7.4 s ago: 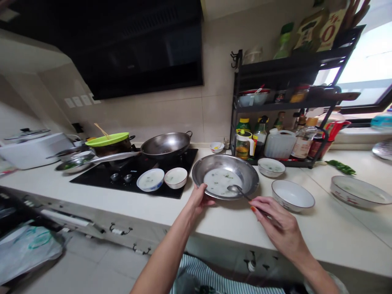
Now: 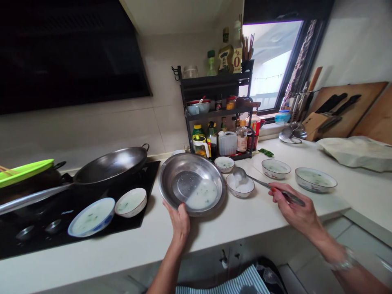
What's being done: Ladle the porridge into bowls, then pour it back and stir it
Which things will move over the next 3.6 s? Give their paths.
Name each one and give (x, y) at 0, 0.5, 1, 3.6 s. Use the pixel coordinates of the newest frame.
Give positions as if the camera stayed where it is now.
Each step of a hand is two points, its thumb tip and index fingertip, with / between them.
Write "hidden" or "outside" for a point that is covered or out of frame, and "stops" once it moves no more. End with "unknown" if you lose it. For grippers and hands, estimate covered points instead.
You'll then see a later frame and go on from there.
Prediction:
long-handled metal ladle: (266, 185) (271, 189) (237, 193) (241, 185)
right hand: (275, 191)/(269, 186) (281, 192)/(278, 189) (243, 197)/(240, 194) (249, 179)/(252, 181)

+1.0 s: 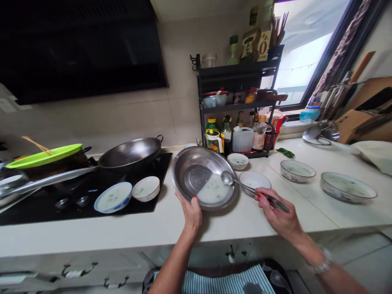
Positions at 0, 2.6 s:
long-handled metal ladle: (252, 191) (258, 184)
right hand: (259, 196)/(255, 192) (268, 178)/(271, 180)

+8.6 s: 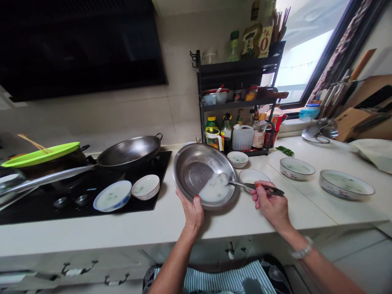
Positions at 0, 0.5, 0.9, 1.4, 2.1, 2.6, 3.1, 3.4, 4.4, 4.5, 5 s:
long-handled metal ladle: (250, 185) (255, 184) (255, 184) (255, 184) (255, 184) (288, 179) (285, 192) (287, 183) (247, 184) (245, 183) (252, 183)
right hand: (256, 184)/(255, 184) (264, 179)/(265, 181) (264, 180)/(265, 181) (264, 180)/(265, 181) (264, 179)/(265, 181) (297, 173)/(301, 176) (293, 203)/(289, 196) (297, 185)/(294, 182) (254, 187)/(250, 183) (251, 187)/(247, 184) (261, 179)/(261, 180)

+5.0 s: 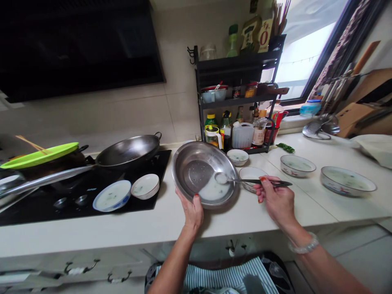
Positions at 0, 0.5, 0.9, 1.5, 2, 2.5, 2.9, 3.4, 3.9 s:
long-handled metal ladle: (252, 181) (255, 182) (257, 182) (270, 180) (293, 183) (295, 186) (254, 190) (256, 187) (260, 183)
right hand: (261, 177)/(261, 178) (265, 177)/(266, 178) (268, 177)/(268, 179) (281, 174)/(283, 176) (301, 185)/(301, 181) (304, 186)/(304, 184) (260, 193)/(258, 190) (266, 181)/(266, 183) (269, 177)/(271, 180)

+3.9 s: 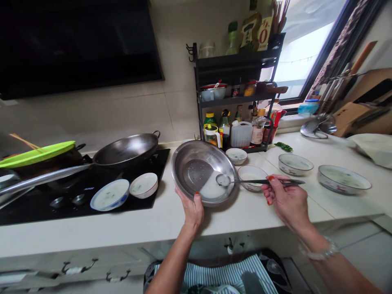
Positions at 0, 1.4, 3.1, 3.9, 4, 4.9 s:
long-handled metal ladle: (258, 181) (261, 178) (298, 184) (252, 182) (253, 181) (255, 182)
right hand: (268, 176)/(269, 178) (271, 171)/(272, 174) (307, 180)/(310, 184) (260, 178)/(260, 179) (263, 176)/(264, 178) (265, 176)/(266, 179)

